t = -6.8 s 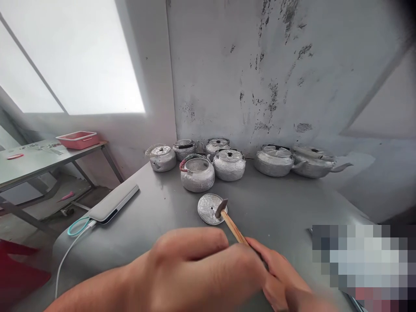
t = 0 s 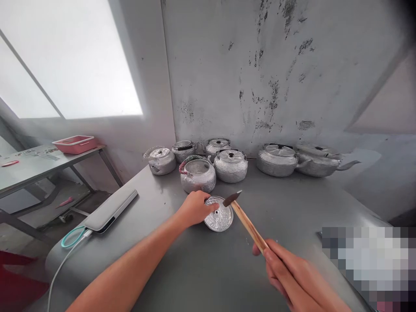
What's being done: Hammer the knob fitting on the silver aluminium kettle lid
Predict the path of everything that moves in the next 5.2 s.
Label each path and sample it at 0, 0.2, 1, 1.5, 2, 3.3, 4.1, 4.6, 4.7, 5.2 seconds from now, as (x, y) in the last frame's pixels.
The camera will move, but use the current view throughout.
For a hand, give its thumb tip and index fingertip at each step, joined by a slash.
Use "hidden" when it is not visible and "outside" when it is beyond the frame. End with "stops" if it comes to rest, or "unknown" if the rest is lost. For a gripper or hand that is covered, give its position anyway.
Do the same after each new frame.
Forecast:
wooden-handled hammer: hidden (261, 240) (276, 240) (243, 251) (243, 249) (255, 252) (248, 250) (247, 249) (247, 251) (243, 248)
left hand: (218, 205)/(208, 212) (218, 205)/(208, 212) (218, 205)/(206, 211) (217, 205)/(208, 212) (215, 205)/(212, 201) stops

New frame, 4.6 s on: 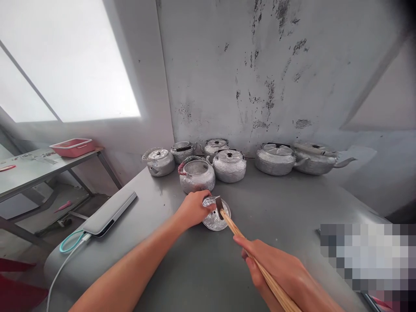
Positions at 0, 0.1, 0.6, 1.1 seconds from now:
wooden-handled hammer: (247, 249) (247, 250) (243, 248) (263, 229)
right hand: (245, 268)/(236, 265) (247, 266)/(238, 268) (243, 265)/(236, 247) (255, 247)/(250, 250)

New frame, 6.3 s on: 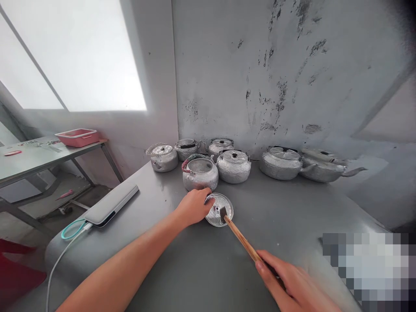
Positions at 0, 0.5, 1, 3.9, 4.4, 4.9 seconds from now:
silver aluminium kettle lid: (218, 210) (219, 210) (218, 210) (223, 217) stops
left hand: (214, 199)/(210, 202) (214, 200)/(215, 194) (214, 200)/(214, 198) (228, 243)/(228, 196) (227, 241)/(228, 196) (224, 239)/(230, 199)

